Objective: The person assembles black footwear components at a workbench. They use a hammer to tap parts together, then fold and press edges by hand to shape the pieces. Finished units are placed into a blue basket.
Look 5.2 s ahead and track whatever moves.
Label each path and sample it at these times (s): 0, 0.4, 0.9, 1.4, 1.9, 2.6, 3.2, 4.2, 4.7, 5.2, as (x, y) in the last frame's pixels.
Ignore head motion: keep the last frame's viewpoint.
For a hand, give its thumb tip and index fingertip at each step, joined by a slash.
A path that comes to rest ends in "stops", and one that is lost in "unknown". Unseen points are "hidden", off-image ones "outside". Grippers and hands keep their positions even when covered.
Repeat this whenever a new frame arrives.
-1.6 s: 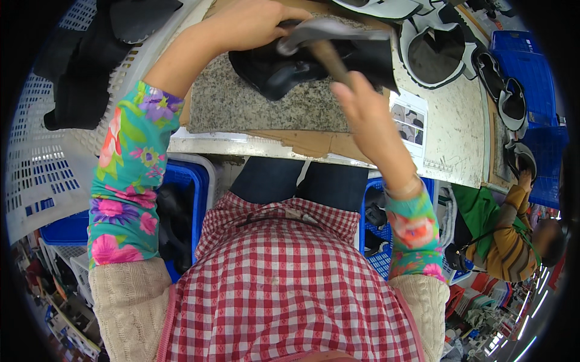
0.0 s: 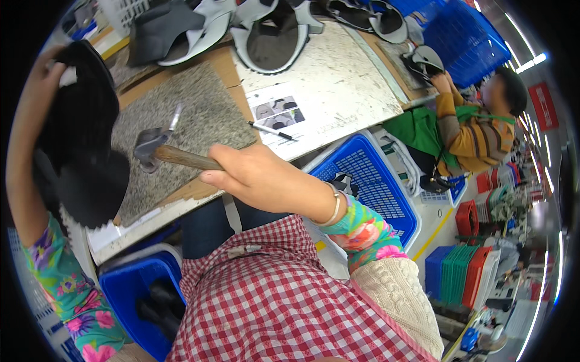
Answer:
claw hammer with wooden handle: (177, 156) (213, 147) (216, 147) (202, 132) (183, 140) (173, 155) (341, 52) (176, 159) (176, 162) (185, 165)
black shoe upper with grey lining: (80, 136) (154, 150) (158, 132) (158, 143) (159, 147) (160, 136) hidden hidden hidden hidden
black shoe upper with grey lining: (58, 158) (58, 158) (58, 158) (58, 158) (58, 158) (58, 158) (58, 158) hidden hidden (57, 71)
left hand: (60, 68)/(63, 50) (152, 160)/(151, 120) (167, 144)/(185, 110) (150, 147)/(143, 130) (152, 150)/(149, 132) (148, 149)/(138, 134) (166, 343)/(159, 343) unknown
right hand: (211, 182)/(225, 170) (226, 163)/(239, 156) (227, 163)/(241, 158) (220, 149)/(236, 143) (192, 156)/(208, 146) (194, 179)/(202, 167) (303, 84)/(298, 83) (199, 167)/(201, 149) (196, 171)/(200, 153) (202, 181)/(212, 169)

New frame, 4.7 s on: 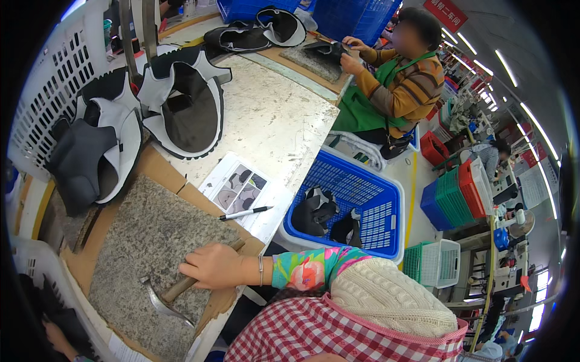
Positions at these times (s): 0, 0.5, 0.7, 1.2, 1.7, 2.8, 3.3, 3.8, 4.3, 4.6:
claw hammer with wooden handle: (178, 289) (189, 288) (224, 280) (205, 252) (198, 252) (187, 259) (188, 275) (230, 263) (242, 266) (216, 264)
black shoe upper with grey lining: hidden hidden (122, 288) (159, 288) (160, 283) (160, 283) (159, 283) (127, 265) (120, 295) (148, 268)
right hand: (199, 284)/(192, 269) (213, 292)/(213, 275) (243, 290)/(242, 279) (234, 261)/(239, 250) (218, 258)/(225, 245) (210, 280)/(217, 264) (208, 282)/(214, 265) (250, 277)/(258, 266) (260, 276)/(268, 263) (239, 275)/(246, 263)

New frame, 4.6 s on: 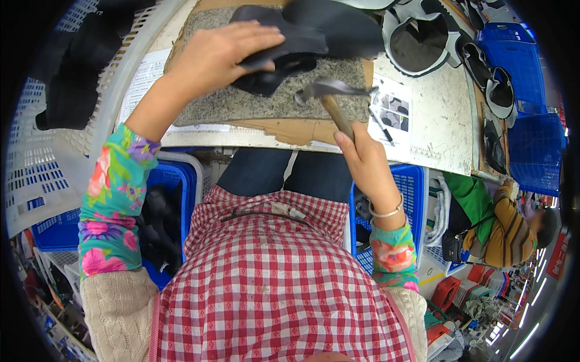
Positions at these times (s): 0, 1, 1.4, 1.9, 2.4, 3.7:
claw hammer with wooden handle: (334, 110) (319, 68) (333, 67) (320, 75) (314, 77) (330, 85)
black shoe upper with grey lining: (299, 43) (299, 52) (312, 41) (119, 232) (166, 243) (166, 243)
black shoe upper: (69, 101) (69, 101) (69, 101) (69, 101) (71, 102) (305, 69)
left hand: (255, 46)/(284, 27) (298, 14)/(295, 15) (270, 29)/(294, 12) (107, 235)/(87, 209) (52, 125)/(60, 118) (298, 41)/(306, 33)
right hand: (336, 136)/(348, 140) (321, 79)/(339, 84) (333, 83)/(346, 88) (323, 95)/(334, 93) (316, 95)/(331, 95) (329, 113)/(345, 113)

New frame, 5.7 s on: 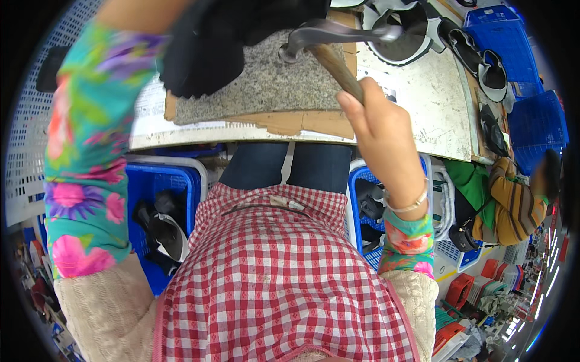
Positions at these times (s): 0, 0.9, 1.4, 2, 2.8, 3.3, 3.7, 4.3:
claw hammer with wooden handle: (332, 62) (322, 90) (313, 62) (288, 71) (294, 70) (294, 76) (289, 76) (298, 93)
black shoe upper: (231, 36) (275, 61) (266, 62) (262, 64) (159, 238) hidden hidden hidden
black shoe upper: (129, 12) (129, 12) (129, 12) (129, 12) (129, 12) (122, 10) (138, 22) (263, 40)
left hand: outside (253, 68)/(270, 30) (255, 64)/(254, 27) (254, 60)/(253, 24) (153, 230)/(141, 216) outside (92, 47)/(98, 22) (216, 84)/(257, 57)
right hand: (340, 103)/(359, 105) (324, 107)/(338, 111) (314, 80)/(333, 83) (298, 90)/(315, 89) (304, 85)/(314, 79) (305, 88)/(311, 75) (301, 88)/(306, 75) (303, 109)/(315, 109)

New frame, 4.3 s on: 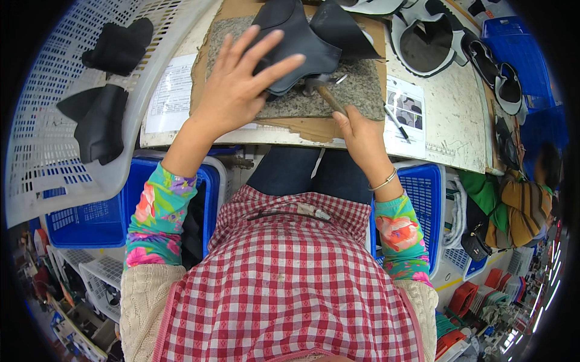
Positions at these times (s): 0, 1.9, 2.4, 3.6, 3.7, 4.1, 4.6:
claw hammer with wooden handle: (330, 99) (329, 83) (351, 81) (342, 94) (341, 90) (334, 71) (294, 88)
black shoe upper: (304, 43) (291, 56) (250, 53) (304, 66) (295, 66) (290, 66) (284, 63)
left hand: (250, 84)/(297, 61) (248, 58)/(231, 40) outside (281, 78)/(297, 40) (280, 74)/(284, 33) (269, 66)/(276, 32) (257, 65)/(266, 35)
right hand: (335, 115)/(345, 116) (330, 99)/(345, 103) (353, 113)/(370, 117) (344, 110)/(358, 116) (347, 108)/(362, 113) (338, 101)/(346, 96) (301, 109)/(314, 108)

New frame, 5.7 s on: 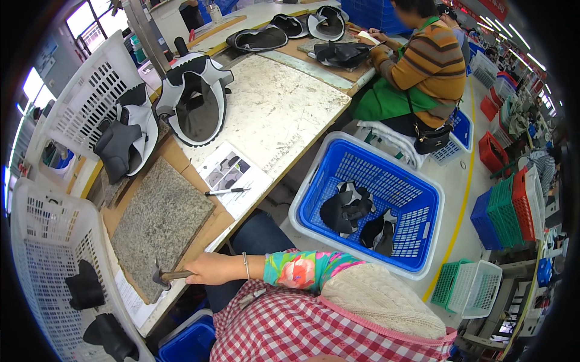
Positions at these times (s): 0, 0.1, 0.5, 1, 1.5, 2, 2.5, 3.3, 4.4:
claw hammer with wooden handle: (174, 275) (174, 273) (177, 238) (162, 228) (165, 226) (168, 222) (171, 221) (170, 224) (173, 240)
black shoe upper: (111, 337) (111, 337) (111, 337) (111, 337) (111, 337) (111, 337) (111, 339) (86, 308) (148, 249)
left hand: (187, 352)/(176, 345) (192, 344)/(184, 337) (197, 317)/(195, 311) (212, 311)/(214, 311) (217, 296)/(218, 299) (200, 296)/(200, 296) (135, 357)/outside (107, 314)/(105, 316) (130, 245)/(120, 230)
right hand: (188, 282)/(196, 275) (188, 279)/(194, 271) (193, 238)/(189, 230) (174, 230)/(173, 222) (178, 226)/(172, 217) (180, 223)/(173, 214) (182, 221)/(176, 213) (184, 227)/(182, 219) (183, 246)/(185, 235)

